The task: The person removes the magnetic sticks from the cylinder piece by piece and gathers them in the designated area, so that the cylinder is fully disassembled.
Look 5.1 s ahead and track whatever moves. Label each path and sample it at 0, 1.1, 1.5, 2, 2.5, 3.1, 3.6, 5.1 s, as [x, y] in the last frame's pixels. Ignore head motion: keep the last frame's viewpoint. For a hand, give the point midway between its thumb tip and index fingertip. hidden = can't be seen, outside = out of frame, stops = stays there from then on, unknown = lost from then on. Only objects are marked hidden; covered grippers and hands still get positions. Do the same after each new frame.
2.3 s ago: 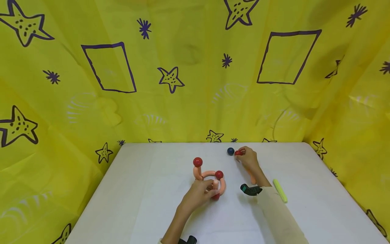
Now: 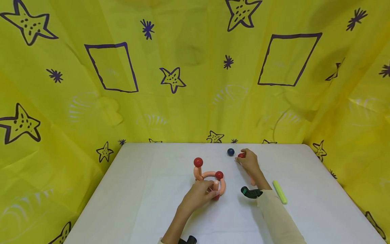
right hand: [242, 155] [241, 154] [242, 154] [244, 154] [240, 148] [221, 172] [220, 184] [222, 192]

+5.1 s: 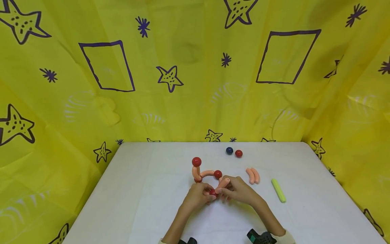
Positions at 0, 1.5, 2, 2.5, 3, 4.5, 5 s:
straight peach magnetic stick: [222, 185] [225, 177] [233, 173] [258, 169] [281, 178] [282, 190] [282, 190]
right hand: [221, 192] [226, 181] [235, 174] [260, 167] [284, 175] [286, 187] [285, 176]

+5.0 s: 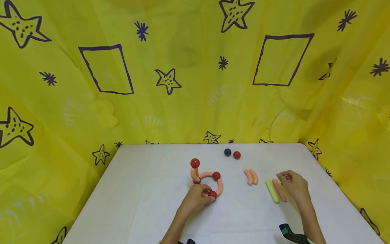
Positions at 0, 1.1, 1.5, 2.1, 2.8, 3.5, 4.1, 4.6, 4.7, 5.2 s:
curved peach magnetic stick: [193, 174] [193, 174] [192, 172] [193, 172] [193, 172] [192, 172] [191, 174] [184, 173] [180, 173] [163, 176]
ring of peach sticks and red balls: [209, 184] [209, 185] [209, 185] [208, 193] stops
left hand: [216, 197] [192, 169] [198, 173] [198, 173] [199, 173] [199, 172] [196, 173] [190, 171] [186, 171] [166, 177]
right hand: [282, 176] [219, 175] [216, 177] [221, 190] [202, 165] stops

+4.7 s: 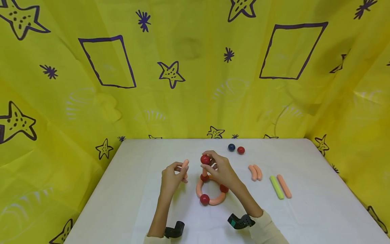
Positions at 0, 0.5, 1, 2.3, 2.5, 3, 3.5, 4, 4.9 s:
curved peach magnetic stick: [184, 169] [166, 171] [160, 173] stops
left hand: [190, 167] [170, 173] [162, 175] [160, 175] [160, 172] [183, 167] [209, 171] stops

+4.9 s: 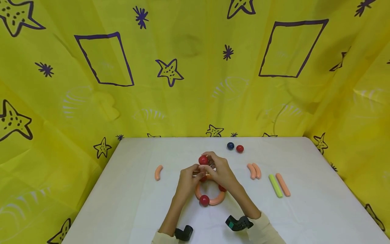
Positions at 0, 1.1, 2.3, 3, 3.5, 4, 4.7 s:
red magnetic ball: [204, 160] [225, 152] [235, 152] stops
right hand: [205, 162] [225, 151] [237, 152] [238, 152] [238, 153] [221, 153] [200, 171]

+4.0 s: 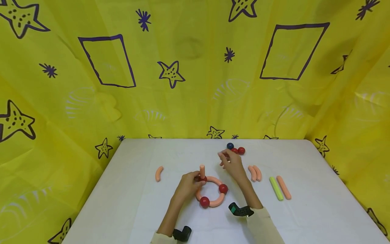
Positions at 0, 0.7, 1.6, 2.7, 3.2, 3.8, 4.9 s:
straight peach magnetic stick: [202, 172] [201, 172] [204, 174] [206, 172] [208, 167] [210, 169] [249, 164]
right hand: [222, 155] [201, 173] [204, 178] [206, 178] [209, 172] [210, 172] [251, 160]

